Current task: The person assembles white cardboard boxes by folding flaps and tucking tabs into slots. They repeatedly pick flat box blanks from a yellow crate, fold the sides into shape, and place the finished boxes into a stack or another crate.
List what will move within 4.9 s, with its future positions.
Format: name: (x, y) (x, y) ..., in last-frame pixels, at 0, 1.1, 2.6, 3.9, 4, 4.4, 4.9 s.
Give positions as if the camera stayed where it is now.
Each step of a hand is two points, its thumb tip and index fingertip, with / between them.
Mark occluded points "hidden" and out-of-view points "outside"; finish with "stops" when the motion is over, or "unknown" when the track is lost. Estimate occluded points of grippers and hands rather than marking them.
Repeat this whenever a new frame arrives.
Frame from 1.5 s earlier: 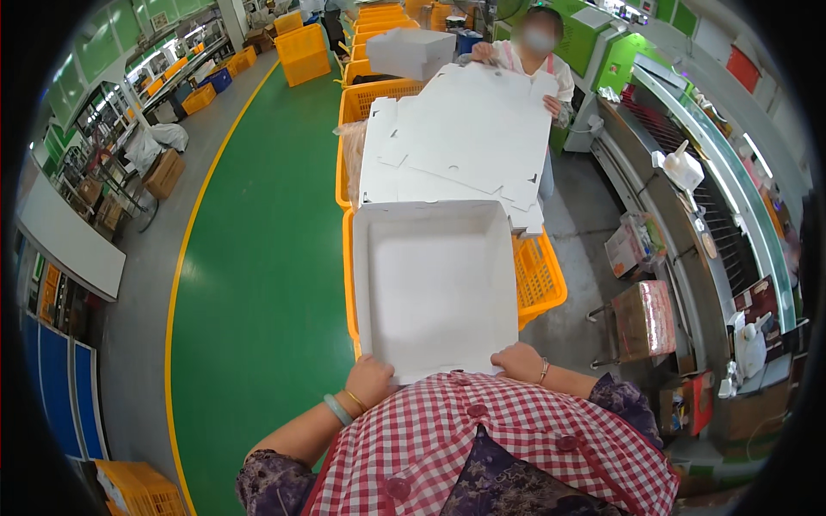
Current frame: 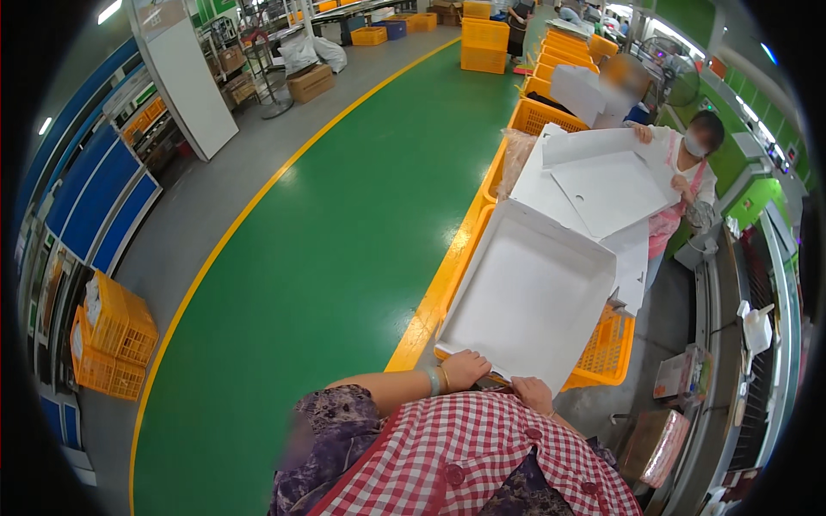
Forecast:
white folded cardboard box: (529, 299) (526, 299) (501, 342) (327, 300) (333, 312) (348, 367) (368, 389)
left hand: (482, 376)/(482, 372) (470, 365)/(464, 358) (489, 281)/(474, 251) (308, 377)/(305, 370) (311, 386)/(313, 382) (353, 448)/(345, 449) (372, 451)/(361, 453)
right hand: (513, 387)/(514, 382) (520, 389)/(526, 389) (562, 308)/(578, 295) (518, 337)/(520, 342) (491, 326)/(495, 331) (449, 306)/(458, 305) (465, 316)/(466, 321)

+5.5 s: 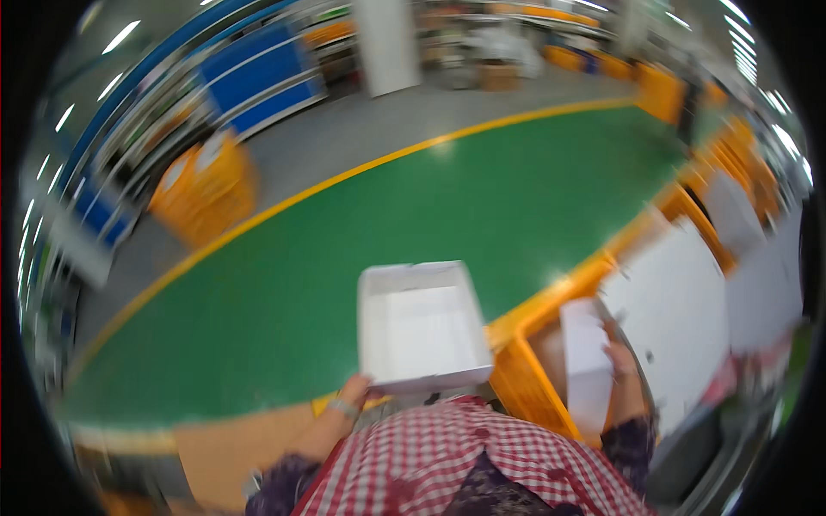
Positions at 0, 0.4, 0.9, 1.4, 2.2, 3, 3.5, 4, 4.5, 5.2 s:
white folded cardboard box: (421, 328) (425, 327) (379, 365) (365, 349) (366, 399) hidden hidden (421, 265) (433, 259) hidden
white folded cardboard box: (587, 361) (605, 331) (598, 348) (486, 291) (307, 333) (329, 303) (351, 284) (380, 263) (396, 250) (396, 215)
left hand: (373, 377)/(379, 374) (401, 380)/(402, 376) (395, 422)/(386, 415) (354, 402)/(353, 396) (318, 401)/(325, 395) (304, 383)/(311, 377) (326, 375)/(319, 362) (361, 351)/(358, 350) (366, 331)/(365, 333) (340, 280)/(349, 282)
right hand: (601, 348)/(598, 346) (620, 328)/(624, 330) (632, 332)/(631, 332) (569, 351)/(564, 330) (368, 387)/(356, 384) (417, 391)/(417, 381) (557, 372)/(553, 373) (536, 334)/(532, 338) (523, 343)/(527, 343) (594, 347)/(603, 334)

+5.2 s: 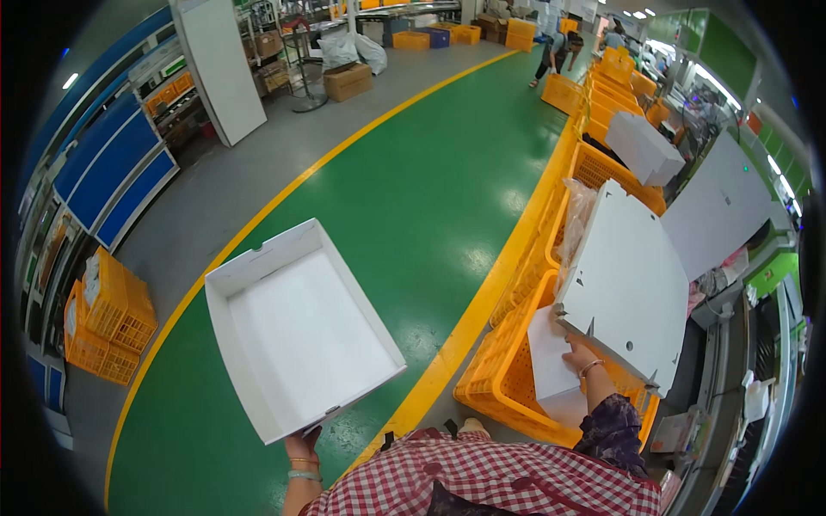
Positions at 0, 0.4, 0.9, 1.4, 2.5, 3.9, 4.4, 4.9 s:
white folded cardboard box: hidden hidden hidden hidden (407, 324) outside outside outside
white folded cardboard box: (303, 329) (274, 322) (264, 313) (312, 311) (338, 270) (456, 499) (430, 487) (430, 497)
white folded cardboard box: (561, 368) (561, 365) (554, 368) (551, 372) (604, 416) outside outside outside
left hand: (287, 421)/(296, 414) (267, 415)/(270, 406) (261, 402)/(266, 396) (293, 405)/(297, 399) (335, 390)/(321, 374) (369, 507)/(378, 506) (368, 489)/(378, 490) (364, 498)/(377, 499)
right hand: (563, 358)/(566, 338) (566, 359)/(571, 340) (560, 355)/(566, 344) (533, 401)/(534, 398) (599, 382)/(596, 386) outside outside outside

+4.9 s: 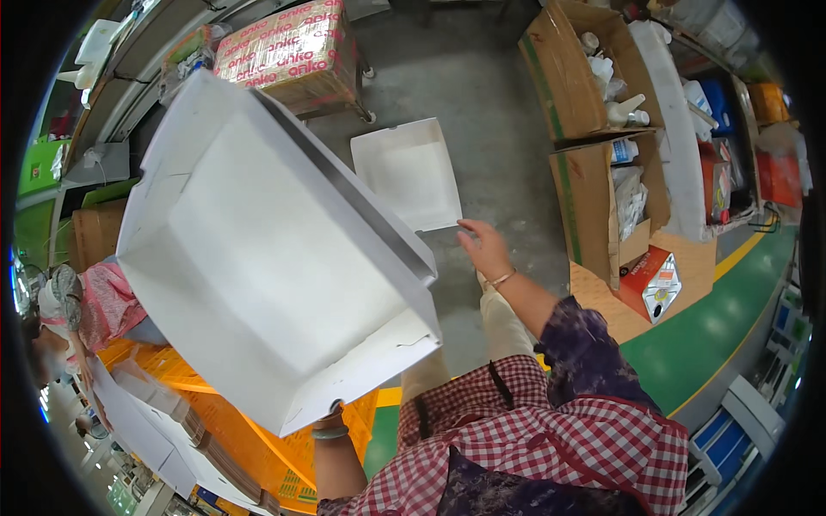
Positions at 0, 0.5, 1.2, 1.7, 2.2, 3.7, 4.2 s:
white folded cardboard box: (355, 193) (376, 196) (399, 198) (386, 197) (395, 199) hidden hidden
white folded cardboard box: (268, 255) (365, 240) (582, 238) (525, 261) (523, 247) (413, 163) (407, 194)
left hand: (309, 385)/(314, 359) (341, 344)/(344, 329) (353, 271)/(349, 257) (357, 269)/(352, 259) (366, 271)/(371, 269) (341, 254)/(332, 241) (348, 255)/(342, 245)
right hand: (462, 236)/(460, 222) (475, 277)/(478, 266) (608, 330)/(612, 326) (595, 334)/(598, 325) (595, 326)/(597, 317) (488, 189)/(491, 189) (483, 209)/(487, 205)

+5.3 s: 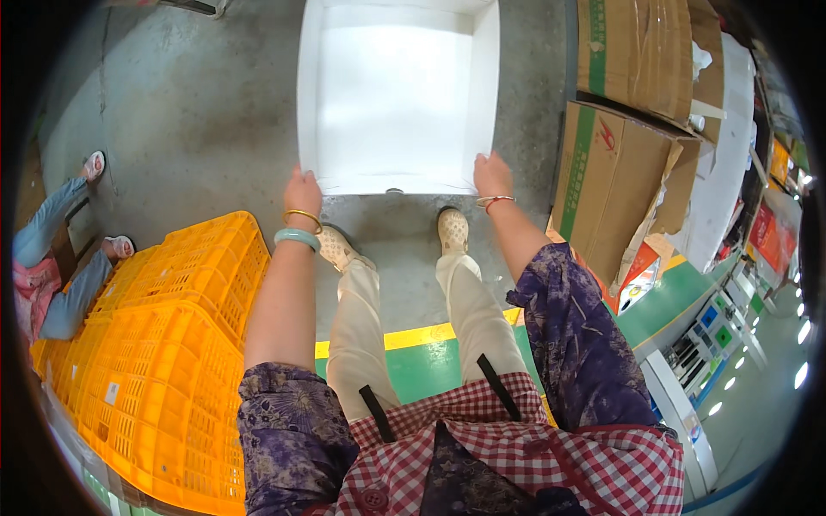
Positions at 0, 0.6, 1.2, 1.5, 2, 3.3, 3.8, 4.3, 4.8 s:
white folded cardboard box: (398, 97) (337, 256) stops
white die-cut box blank: hidden hidden (123, 439) (123, 439) (123, 439) (120, 447) (121, 453) outside outside
left hand: (308, 172)/(302, 160) (351, 276)/(328, 258) (307, 474)/(299, 463) (240, 511)/(235, 504) (217, 505)/(220, 503) outside outside outside outside
right hand: (479, 154)/(485, 158) (513, 268)/(516, 261) (430, 353)/(426, 325) (283, 473)/(276, 454) (141, 483)/(120, 462) unknown

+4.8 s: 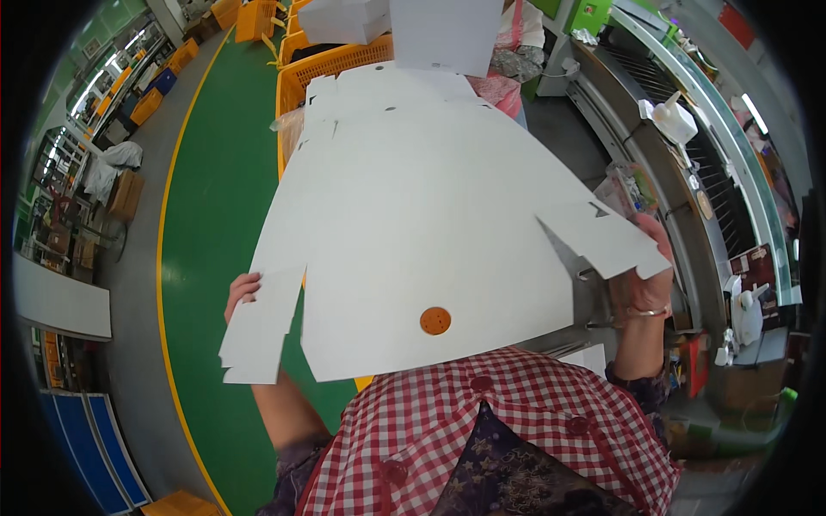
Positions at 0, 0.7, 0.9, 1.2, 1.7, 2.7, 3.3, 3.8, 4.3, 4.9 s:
white die-cut box blank: (416, 226) (424, 230) (424, 241) (445, 259) (455, 289) (423, 328) (414, 315) (399, 301) (399, 265) (387, 268)
left hand: (253, 293)/(256, 285) (323, 293)/(344, 287) (351, 346)/(348, 338) (411, 375)/(397, 365) (452, 452)/(438, 441) (409, 477)/(393, 471) (338, 442)/(316, 438) (345, 448)/(354, 437) (342, 393)/(336, 390) (354, 391)/(344, 389)
right hand: (649, 232)/(635, 216) (512, 252)/(521, 238) (532, 281)/(538, 263) (544, 350)/(558, 331) (587, 413)/(601, 399) (504, 469)/(518, 461) (524, 426)/(536, 414) (511, 413)/(499, 410) (485, 375)/(497, 363) (469, 365)/(486, 353)

